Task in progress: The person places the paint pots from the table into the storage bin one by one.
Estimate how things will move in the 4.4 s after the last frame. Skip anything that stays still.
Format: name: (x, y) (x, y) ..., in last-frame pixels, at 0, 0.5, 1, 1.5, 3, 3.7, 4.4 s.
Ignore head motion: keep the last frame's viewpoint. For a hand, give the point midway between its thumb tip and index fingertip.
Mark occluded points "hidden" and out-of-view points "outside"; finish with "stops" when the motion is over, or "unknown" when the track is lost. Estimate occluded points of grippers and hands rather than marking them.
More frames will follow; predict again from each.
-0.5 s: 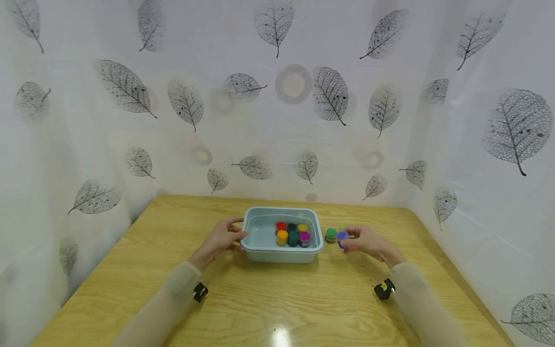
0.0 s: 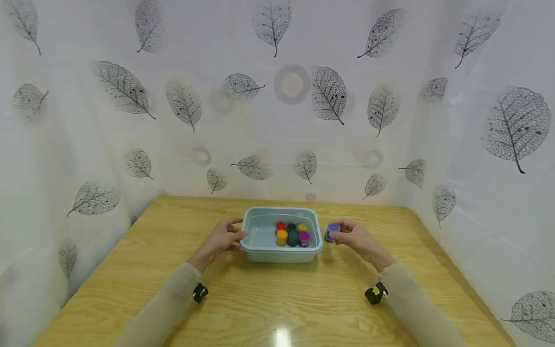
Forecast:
blue-lidded paint pot: (333, 230) (323, 225) (311, 221) (293, 220) (271, 229) stops
right hand: (329, 231) (320, 224) (308, 219) (289, 219) (268, 229) stops

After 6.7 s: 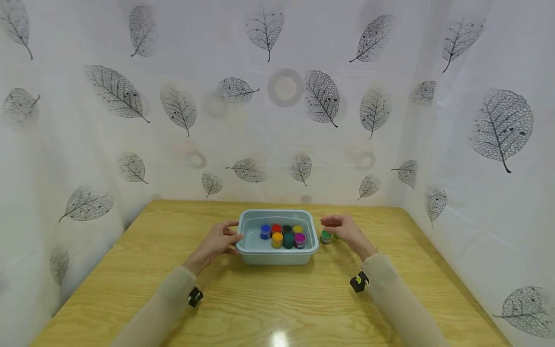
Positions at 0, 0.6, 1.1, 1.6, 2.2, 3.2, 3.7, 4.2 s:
green-lidded paint pot: (326, 236) (326, 236) (324, 238) (323, 233) (322, 218) (298, 221) (284, 227) (274, 229)
right hand: (323, 225) (319, 232) (319, 237) (319, 231) (318, 216) (296, 220) (280, 227) (271, 229)

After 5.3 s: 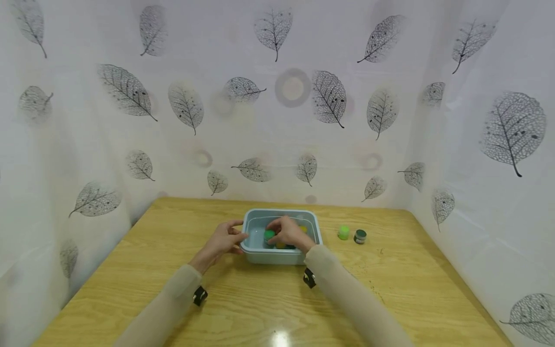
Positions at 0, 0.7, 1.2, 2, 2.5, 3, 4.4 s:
right hand: (267, 237) (266, 237) (267, 239) (280, 229) (303, 222) (325, 221) (356, 232)

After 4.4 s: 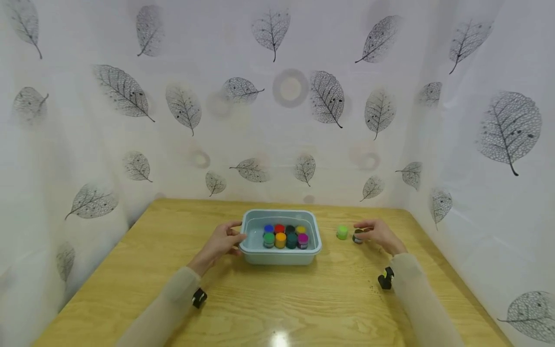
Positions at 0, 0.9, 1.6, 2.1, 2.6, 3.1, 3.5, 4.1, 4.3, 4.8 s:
dark green paint pot: (358, 235) (360, 228) (346, 221) (324, 219) (299, 225) (284, 230) (273, 232) (260, 229) stops
right hand: (355, 232) (357, 226) (343, 219) (322, 218) (296, 225) (280, 230) (269, 232) (257, 229) stops

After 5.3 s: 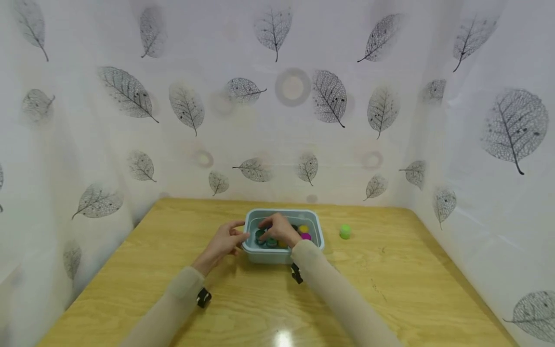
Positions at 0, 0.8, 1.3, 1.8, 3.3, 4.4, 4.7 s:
right hand: (258, 233) (260, 229) (264, 225) (267, 229) (318, 219) (341, 224) (343, 230)

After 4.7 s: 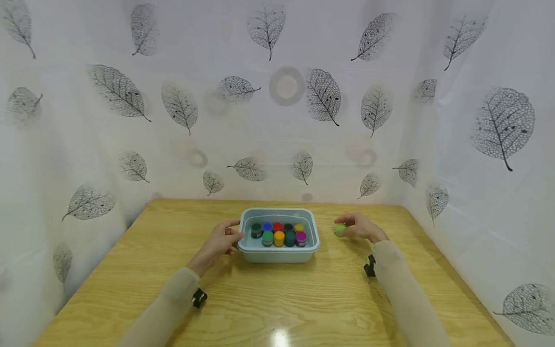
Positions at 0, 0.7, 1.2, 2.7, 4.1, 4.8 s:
lime green paint pot: (340, 229) (337, 228) (331, 220) (276, 224) (257, 238) (256, 238)
right hand: (338, 228) (336, 228) (328, 219) (272, 225) (254, 238) (253, 237)

